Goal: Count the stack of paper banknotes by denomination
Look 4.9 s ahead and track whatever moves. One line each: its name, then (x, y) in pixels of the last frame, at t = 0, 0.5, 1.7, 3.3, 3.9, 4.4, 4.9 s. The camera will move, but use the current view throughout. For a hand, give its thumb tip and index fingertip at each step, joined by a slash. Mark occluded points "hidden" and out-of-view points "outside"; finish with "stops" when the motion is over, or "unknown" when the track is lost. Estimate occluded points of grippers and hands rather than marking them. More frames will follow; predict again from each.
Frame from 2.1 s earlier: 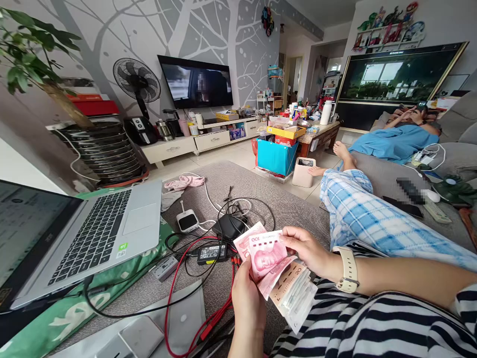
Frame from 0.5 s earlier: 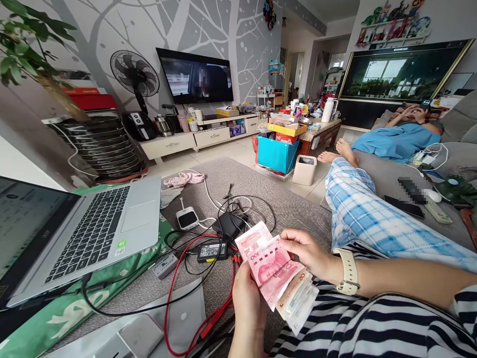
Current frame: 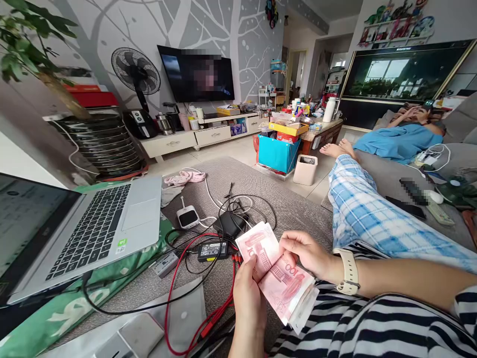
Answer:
right hand: (281, 241)/(284, 254) (277, 247)/(285, 242) (281, 241)/(284, 247) (281, 241)/(286, 249) (285, 238)/(287, 247) (285, 235)/(288, 242) (287, 235)/(291, 246)

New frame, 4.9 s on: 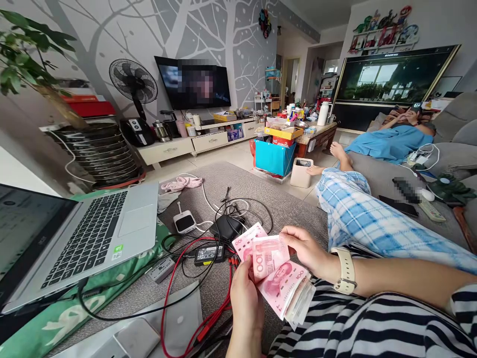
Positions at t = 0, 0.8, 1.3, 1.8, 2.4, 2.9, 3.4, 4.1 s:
left hand: (253, 257)/(255, 252) (253, 258)/(256, 253) (254, 259)/(258, 252) (260, 257)/(259, 251) (266, 257)/(262, 251) unknown
right hand: (279, 235)/(284, 246) (279, 236)/(283, 248) (279, 236)/(283, 248) (280, 234)/(282, 249) (278, 236)/(280, 235) (279, 235)/(286, 246) stops

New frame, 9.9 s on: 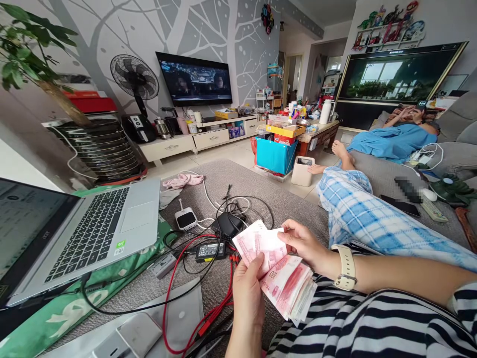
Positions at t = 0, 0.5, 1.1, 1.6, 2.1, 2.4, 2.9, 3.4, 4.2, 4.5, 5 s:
left hand: (265, 254)/(263, 245) (254, 253)/(260, 248) (255, 255)/(259, 249) (255, 256)/(259, 250) (257, 255)/(260, 250) (258, 253)/(261, 247) (266, 253)/(263, 246) (253, 254)/(256, 246) (255, 256)/(260, 249) stops

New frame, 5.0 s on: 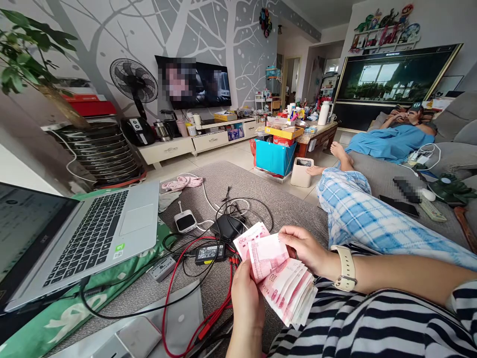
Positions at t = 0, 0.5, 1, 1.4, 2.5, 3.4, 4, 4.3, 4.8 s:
left hand: (255, 259)/(259, 252) (257, 255)/(259, 251) (266, 254)/(263, 248) (253, 255)/(257, 248) (254, 257)/(258, 250) (259, 254)/(260, 247) (265, 255)/(262, 248) (253, 255)/(257, 250) (253, 256)/(259, 251)

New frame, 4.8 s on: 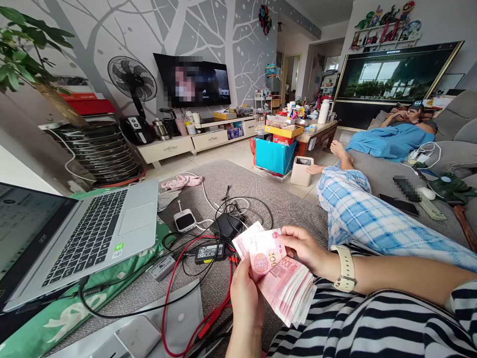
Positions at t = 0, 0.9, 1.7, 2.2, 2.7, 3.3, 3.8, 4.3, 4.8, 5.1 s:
right hand: (276, 238)/(282, 247) (276, 238)/(283, 249) (275, 243)/(280, 240) (275, 239)/(274, 244) (276, 239)/(273, 244) (276, 239)/(280, 249) (277, 239)/(282, 248) (276, 239)/(281, 246) (272, 234)/(279, 241) (265, 229)/(271, 235)

